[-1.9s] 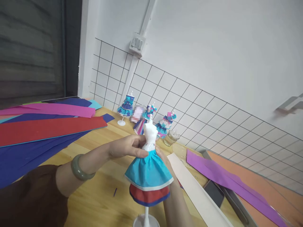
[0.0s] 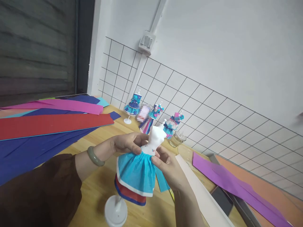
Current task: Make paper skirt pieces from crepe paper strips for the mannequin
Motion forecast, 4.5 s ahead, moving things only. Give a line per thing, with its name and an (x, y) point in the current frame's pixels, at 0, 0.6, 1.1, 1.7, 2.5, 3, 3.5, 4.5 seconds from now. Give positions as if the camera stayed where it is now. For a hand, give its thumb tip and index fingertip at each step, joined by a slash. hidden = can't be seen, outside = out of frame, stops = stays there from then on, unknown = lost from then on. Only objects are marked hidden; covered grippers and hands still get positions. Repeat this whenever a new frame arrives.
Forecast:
white mini mannequin with teal and red paper skirt: (138, 170) (147, 163) (145, 152) stops
left hand: (141, 155)/(158, 147) (145, 155)/(160, 142) (152, 149)/(157, 131) (148, 152)/(153, 139) (144, 148)/(150, 142) (144, 149)/(150, 142) (144, 148)/(150, 142) (146, 147)/(150, 140)

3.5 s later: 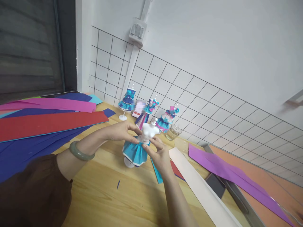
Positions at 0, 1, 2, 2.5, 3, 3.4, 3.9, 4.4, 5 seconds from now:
white mini mannequin with teal and red paper skirt: (138, 149) (139, 147) (139, 142) (139, 142) (139, 143) (139, 144) (139, 142) (138, 141) (137, 140)
thin roll of tape: hidden hidden hidden hidden (161, 136) (161, 138) (165, 137) (178, 136) (160, 157)
left hand: (139, 143)/(145, 137) (141, 142)/(145, 135) (142, 137)/(144, 130) (141, 136)/(143, 128) (141, 138)/(147, 129) (140, 138)/(148, 128) (142, 141)/(147, 126) (139, 113)/(141, 113) (146, 124)/(145, 116)
right hand: (144, 145)/(143, 136) (146, 143)/(144, 134) (157, 138)/(155, 133) (145, 152)/(142, 150) (163, 138)/(161, 140) (166, 136)/(166, 139) (168, 136)/(168, 138) (181, 136)/(180, 137) (141, 172)/(147, 175)

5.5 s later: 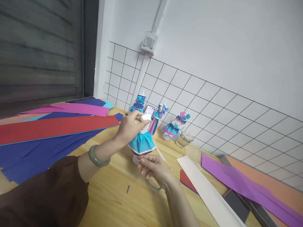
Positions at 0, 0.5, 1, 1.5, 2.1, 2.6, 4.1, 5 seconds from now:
white mini mannequin with teal and red paper skirt: (143, 140) (143, 140) (143, 141) (143, 141) (144, 143) (148, 154) (154, 149) (152, 149)
left hand: (150, 121)/(144, 117) (150, 122)/(145, 117) (151, 122)/(146, 117) (151, 123)/(147, 117) (152, 123)/(150, 115) (160, 134)/(161, 127) (154, 138)/(156, 134) (154, 144)/(158, 134)
right hand: (141, 159)/(138, 161) (143, 154)/(141, 157) (138, 154)/(136, 156) (136, 155)/(134, 157) (132, 177)/(131, 185) (156, 151)/(157, 140) (160, 147)/(158, 140) (162, 146)/(162, 136)

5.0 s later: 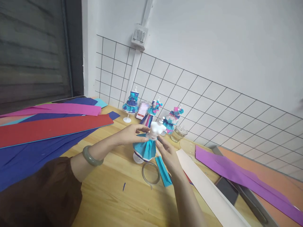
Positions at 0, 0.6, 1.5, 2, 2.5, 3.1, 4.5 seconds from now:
left hand: (148, 141)/(152, 130) (150, 140)/(152, 131) (148, 140)/(153, 126) (150, 135)/(151, 120) (142, 115)/(139, 124) (161, 154)/(152, 167) (134, 150)/(134, 145)
right hand: (156, 142)/(156, 132) (154, 141)/(152, 132) (152, 142)/(153, 131) (162, 139)/(161, 132) (177, 146)/(174, 159) (178, 164)/(173, 178) (153, 148)/(153, 145)

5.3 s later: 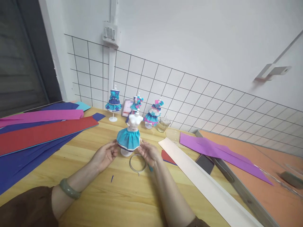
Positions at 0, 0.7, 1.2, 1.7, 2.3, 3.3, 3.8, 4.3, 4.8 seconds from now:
red crepe paper piece with blue trim: (168, 158) (176, 154) (181, 152) (137, 168) (135, 183) (130, 173) (127, 171) (127, 171) (130, 174)
left hand: (116, 145)/(117, 141) (129, 159)/(128, 158) (134, 166)/(134, 166) (131, 162)/(140, 168) (133, 174)/(137, 174) (128, 168)/(132, 166) (129, 169)/(131, 164) (129, 168)/(130, 164) (129, 166)/(130, 163)
right hand: (142, 142)/(142, 141) (163, 157)/(161, 152) (192, 148)/(196, 146) (125, 191)/(115, 186) (142, 174)/(142, 171) (136, 183)/(137, 178) (132, 182)/(130, 183) (132, 181)/(131, 181) (144, 168)/(144, 172)

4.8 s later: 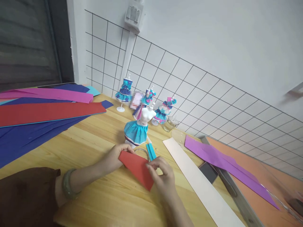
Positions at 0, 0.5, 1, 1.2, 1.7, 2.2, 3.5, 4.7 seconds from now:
red crepe paper piece with blue trim: (137, 169) (138, 169) (135, 164) (135, 160) (145, 182) (144, 184) (139, 189) (142, 173)
left hand: (134, 159)/(134, 156) (134, 157)/(133, 155) (134, 155)/(132, 153) (136, 154)/(132, 153) (134, 180)/(137, 178) (134, 180)/(137, 181) (139, 169)/(134, 173) (136, 157)/(134, 161)
right hand: (149, 165)/(148, 168) (164, 156)/(165, 150) (132, 176)/(138, 157) (140, 168)/(139, 156) (152, 160)/(150, 158) (143, 171)/(141, 174) (139, 173)/(139, 161) (156, 170)/(157, 172)

